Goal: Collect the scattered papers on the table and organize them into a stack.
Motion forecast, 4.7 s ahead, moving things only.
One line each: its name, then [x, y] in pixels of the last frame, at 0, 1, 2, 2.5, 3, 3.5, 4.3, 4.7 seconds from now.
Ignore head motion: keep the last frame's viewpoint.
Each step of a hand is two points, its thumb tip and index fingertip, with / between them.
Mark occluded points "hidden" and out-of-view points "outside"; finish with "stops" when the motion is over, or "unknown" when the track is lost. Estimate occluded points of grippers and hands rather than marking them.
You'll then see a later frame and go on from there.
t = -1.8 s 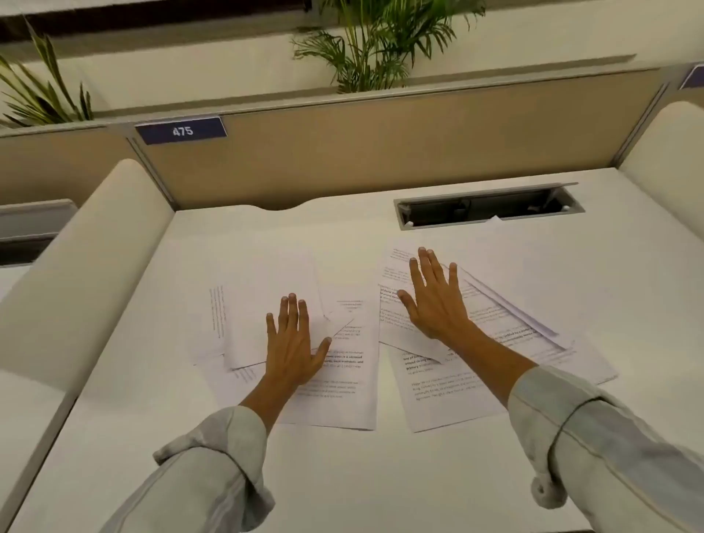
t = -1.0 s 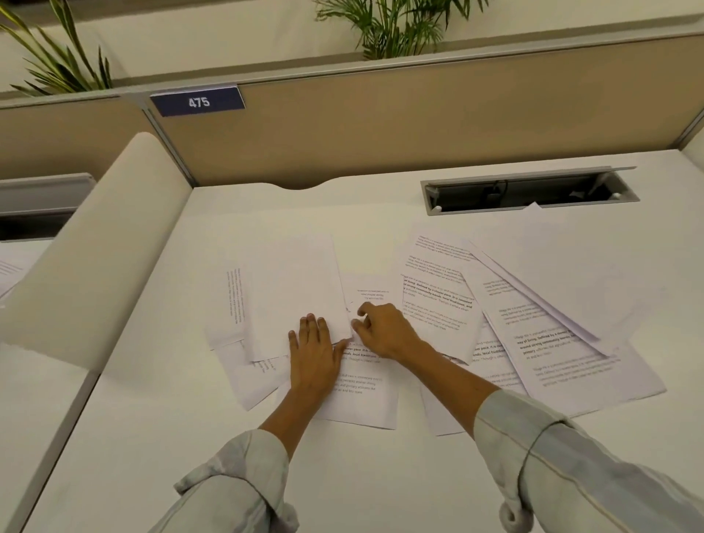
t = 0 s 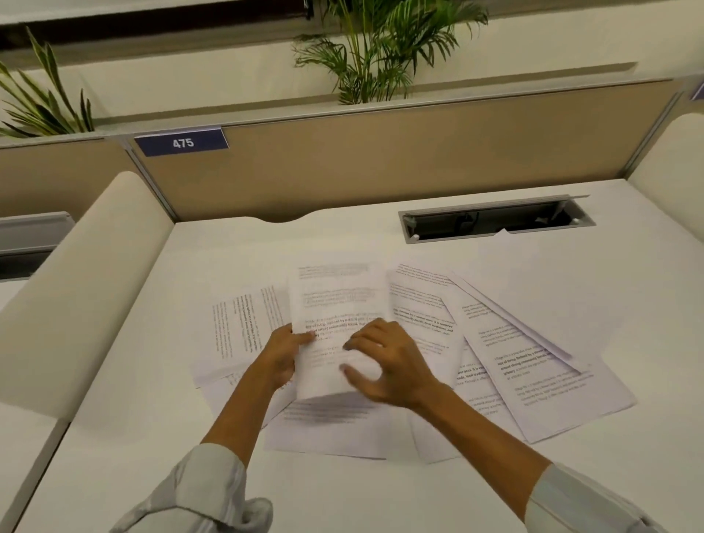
printed paper sheets (stack): [341, 327] [383, 333] [379, 337] [400, 331] [405, 339] [404, 337] [379, 342] [377, 342]
printed paper sheet: [541, 295] [546, 285] [398, 321] hidden hidden hidden hidden hidden
printed paper sheet: [255, 324] [255, 324] [255, 324] [255, 324] [265, 319] [258, 328] [372, 325] hidden
left hand: [317, 338]/[319, 327] [351, 346]/[351, 336] [349, 342]/[353, 332] [320, 331]/[327, 333] [289, 365]/[263, 341] [259, 351]/[263, 336] [338, 317]/[291, 298] [329, 346]/[325, 332]
right hand: [344, 363]/[349, 347] [519, 321]/[515, 307] [430, 320]/[425, 310] [429, 339]/[431, 324] [434, 353]/[435, 339] [431, 356]/[432, 342] [406, 344]/[400, 348] [434, 312]/[402, 323]

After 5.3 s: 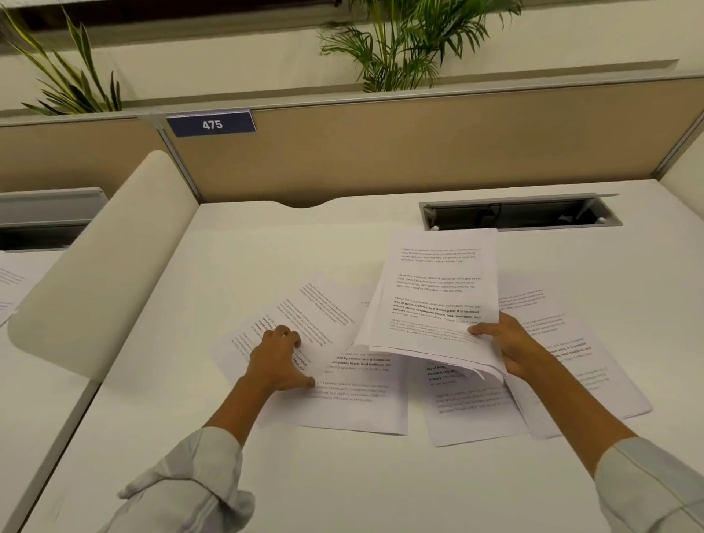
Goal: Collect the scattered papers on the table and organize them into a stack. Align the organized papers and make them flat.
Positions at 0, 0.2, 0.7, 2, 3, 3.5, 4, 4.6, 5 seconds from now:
printed paper sheets (stack): [438, 299] [447, 295] [412, 318] [438, 312] [392, 288] [390, 277] [387, 271] [358, 281] [315, 280]
printed paper sheet: [292, 330] [293, 328] [378, 311] hidden hidden hidden hidden hidden hidden
printed paper sheet: [354, 379] [354, 379] [354, 379] [311, 295] hidden hidden hidden hidden hidden
printed paper sheet: hidden hidden hidden hidden [454, 336] [454, 336] [454, 336] [454, 336] [434, 304]
left hand: [315, 384]/[298, 347] [297, 363]/[292, 349] [378, 298]/[374, 285] [281, 298]/[276, 292] [361, 306]/[355, 286] [360, 263]/[346, 237] [367, 238]/[353, 227] [343, 320]/[345, 302] [301, 325]/[302, 304]
right hand: [469, 335]/[463, 317] [477, 334]/[472, 315] [434, 355]/[426, 332] [465, 333]/[458, 324] [452, 289]/[431, 291] [419, 276]/[424, 248] [415, 288]/[410, 261] [421, 300]/[422, 304] [413, 353]/[424, 330]

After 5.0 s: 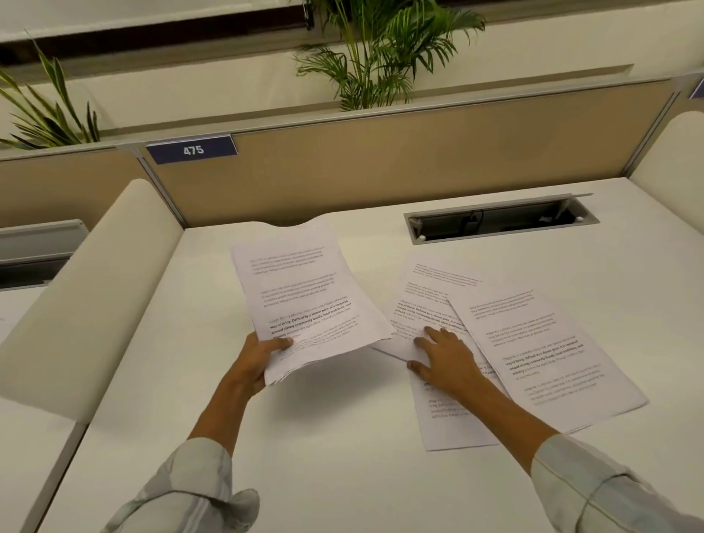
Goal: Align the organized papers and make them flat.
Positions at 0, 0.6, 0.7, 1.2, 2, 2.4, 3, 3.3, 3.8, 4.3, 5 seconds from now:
printed paper sheets (stack): [306, 299] [325, 316] [335, 319] [356, 318] [377, 311] [369, 318] [379, 332] [386, 337] [405, 344] [417, 337] [407, 302]
printed paper sheet: [427, 313] [429, 247] [385, 241] [336, 304] hidden hidden hidden hidden hidden hidden hidden
printed paper sheet: [541, 357] [541, 357] [541, 357] [541, 357] [541, 357] [541, 357] [556, 354] [557, 349] [491, 314] [465, 325] hidden
left hand: [295, 346]/[295, 324] [308, 351]/[311, 333] [316, 344]/[322, 332] [327, 337]/[335, 337] [342, 327]/[349, 321] [337, 338]/[343, 326] [351, 350]/[353, 339] [357, 357]/[359, 346] [375, 359]/[375, 348] [383, 354]/[386, 340] [371, 333]/[374, 311]
right hand: [410, 364]/[419, 340] [405, 292]/[410, 288] [378, 323]/[377, 318] [364, 372]/[373, 372] [369, 379]/[389, 377] [462, 337]/[479, 323] [481, 356]/[498, 345] [494, 353]/[492, 344] [468, 284]/[475, 284] [484, 264]/[505, 256] [456, 285]/[450, 277]

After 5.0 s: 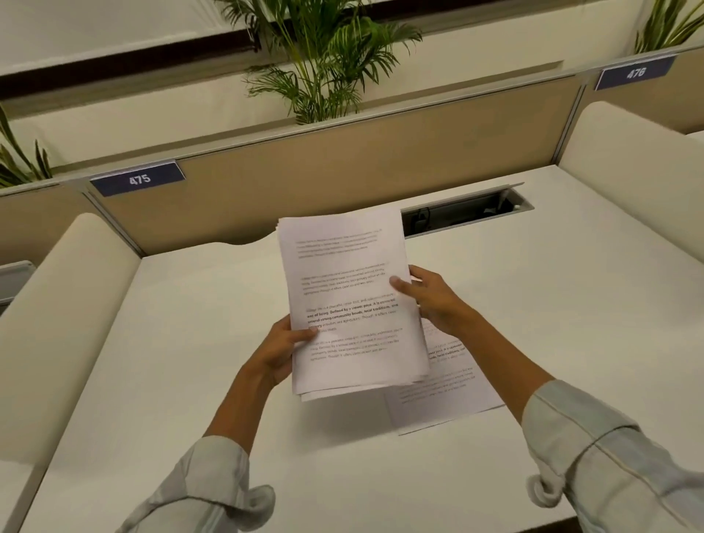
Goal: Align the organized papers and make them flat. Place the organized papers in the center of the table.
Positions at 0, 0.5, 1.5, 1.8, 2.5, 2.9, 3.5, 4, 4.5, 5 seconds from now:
printed paper sheets (stack): [350, 302] [307, 302] [325, 317] [335, 311] [346, 295] [340, 288] [336, 294] [311, 284] [320, 274] [329, 286]
printed paper sheet: [442, 374] [430, 353] [444, 216] [372, 225] hidden hidden hidden hidden hidden hidden
left hand: [320, 335]/[323, 314] [290, 341]/[287, 319] [303, 350]/[301, 332] [313, 340]/[312, 320] [291, 301]/[311, 298] [312, 290]/[297, 274] [305, 268]/[294, 261] [299, 298]/[291, 295] [269, 295]/[256, 276] [279, 300]/[271, 287]
right hand: [390, 280]/[387, 273] [443, 353]/[475, 327] [489, 214]/[488, 204] [423, 238]/[420, 231] [386, 272]/[387, 265] [365, 271]/[367, 252] [361, 291]/[360, 270] [364, 313]/[367, 305] [373, 286]/[374, 262] [384, 282]/[381, 264]

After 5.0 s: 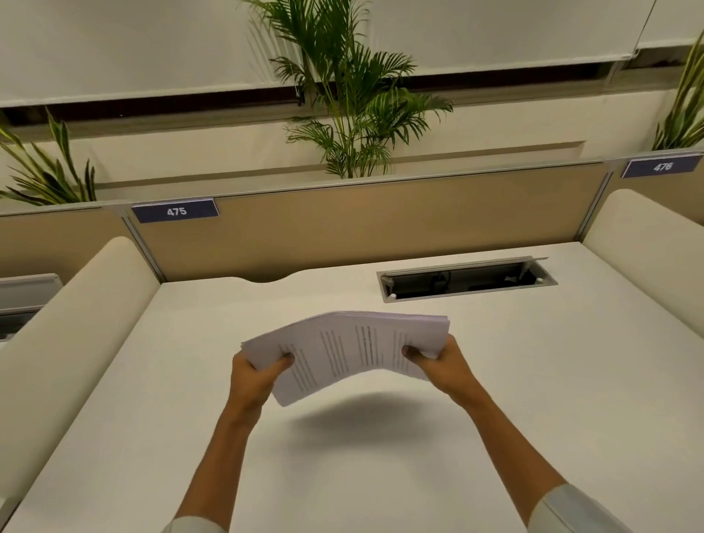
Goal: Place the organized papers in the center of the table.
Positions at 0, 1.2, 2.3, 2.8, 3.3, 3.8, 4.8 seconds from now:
printed paper sheets (stack): [347, 347] [345, 328] [351, 351] [352, 347] [332, 293] [336, 297] [336, 300]
left hand: [295, 358]/[288, 341] [344, 359]/[335, 351] [326, 381]/[321, 357] [326, 392]/[321, 374] [313, 338]/[311, 329] [318, 325]/[315, 323] [311, 331]/[302, 331]
right hand: [403, 349]/[401, 331] [358, 395]/[363, 369] [396, 393]/[386, 377] [400, 392]/[389, 382] [374, 338]/[370, 330] [369, 326]/[367, 323] [370, 327]/[375, 329]

